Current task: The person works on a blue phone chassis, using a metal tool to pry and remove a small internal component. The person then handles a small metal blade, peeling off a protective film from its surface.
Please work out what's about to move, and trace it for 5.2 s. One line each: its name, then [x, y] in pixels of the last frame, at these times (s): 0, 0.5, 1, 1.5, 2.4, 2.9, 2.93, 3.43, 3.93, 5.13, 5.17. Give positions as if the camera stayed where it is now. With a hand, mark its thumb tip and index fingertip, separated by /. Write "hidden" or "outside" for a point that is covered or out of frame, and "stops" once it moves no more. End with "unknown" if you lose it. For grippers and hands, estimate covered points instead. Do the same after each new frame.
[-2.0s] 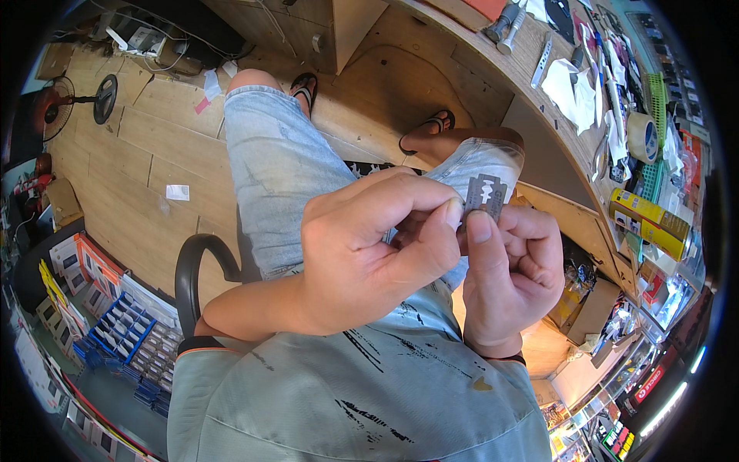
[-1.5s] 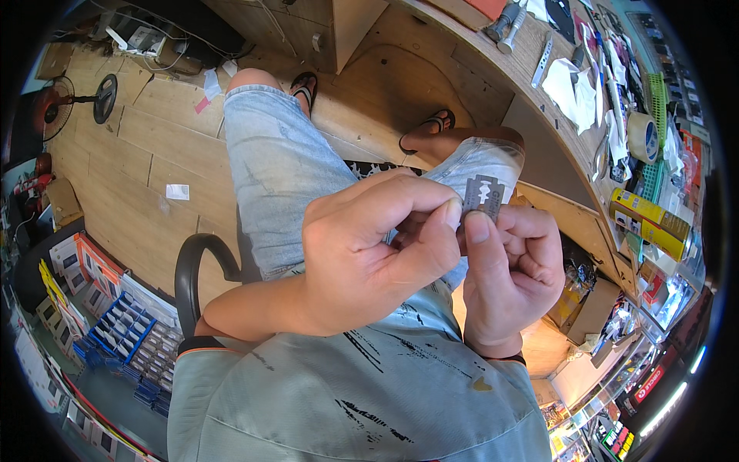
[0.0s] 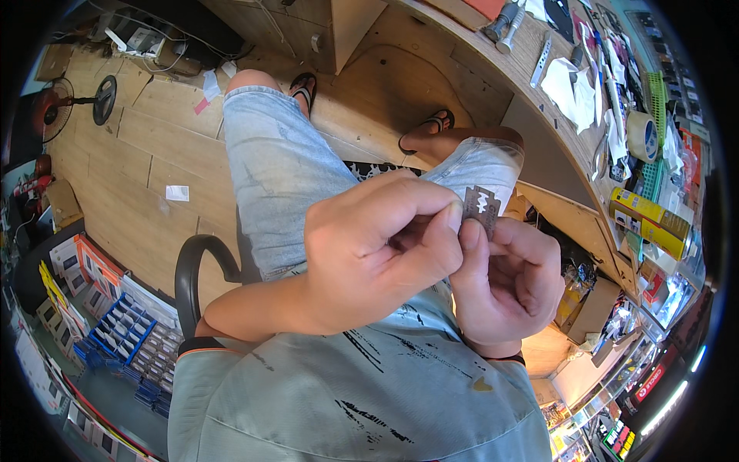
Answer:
double-edge razor blade: [480, 210] [486, 223] [494, 224] [485, 221] [480, 210] [509, 194] [510, 193] [492, 178] [488, 175] [532, 237] [531, 238]
right hand: [454, 231]/[489, 224] [465, 237]/[498, 230] [470, 248]/[503, 234] [461, 241]/[493, 231] [456, 232]/[487, 226] [489, 220]/[521, 193] [489, 221]/[515, 193] [466, 220]/[477, 205] [467, 216]/[478, 208] [516, 312]/[531, 274] [515, 317]/[532, 275]

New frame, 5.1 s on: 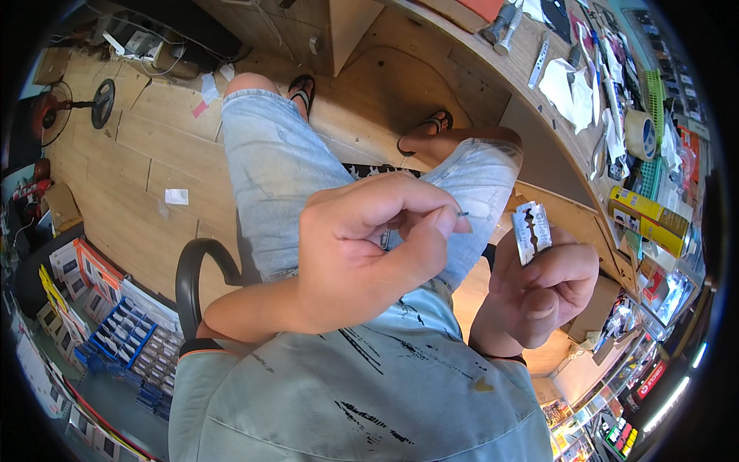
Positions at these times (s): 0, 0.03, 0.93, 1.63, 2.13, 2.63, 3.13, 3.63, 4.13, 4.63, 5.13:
double-edge razor blade: [531, 231] [530, 232] [466, 220] [485, 190] [507, 188] [528, 222] [505, 214] [518, 226] [537, 216] [515, 221] [492, 215]
tiny dark phone component: [463, 214] [463, 213] [448, 179] [445, 177] [444, 177] [457, 193] [460, 201] [458, 189] [459, 195] [462, 209] [468, 220]
left hand: [438, 216]/[450, 214] [438, 215]/[452, 214] [420, 182]/[441, 179] [416, 178]/[438, 179] [414, 181]/[440, 178] [431, 201]/[450, 190] [427, 209]/[451, 196] [431, 189]/[454, 205] [429, 197]/[449, 203] [427, 214]/[446, 205] [444, 222]/[455, 209]
right hand: [516, 305]/[531, 268] [515, 310]/[532, 269] [479, 255]/[475, 257] [465, 214]/[489, 236] [479, 203]/[509, 180] [504, 215]/[503, 171] [492, 240]/[497, 210] [492, 234]/[509, 182] [523, 229]/[528, 215] [496, 234]/[508, 214] [483, 243]/[505, 216]

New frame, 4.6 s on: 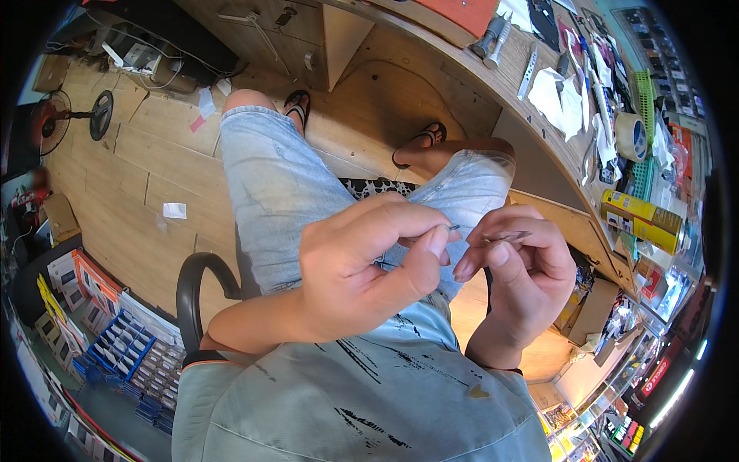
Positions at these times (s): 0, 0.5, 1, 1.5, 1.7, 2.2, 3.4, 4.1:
double-edge razor blade: [506, 237] [483, 232] [482, 228] [481, 225] [481, 224] [480, 226] stops
left hand: [420, 234]/[438, 224] [437, 241]/[447, 228] stops
right hand: [488, 250]/[499, 231] [475, 260]/[495, 233] stops

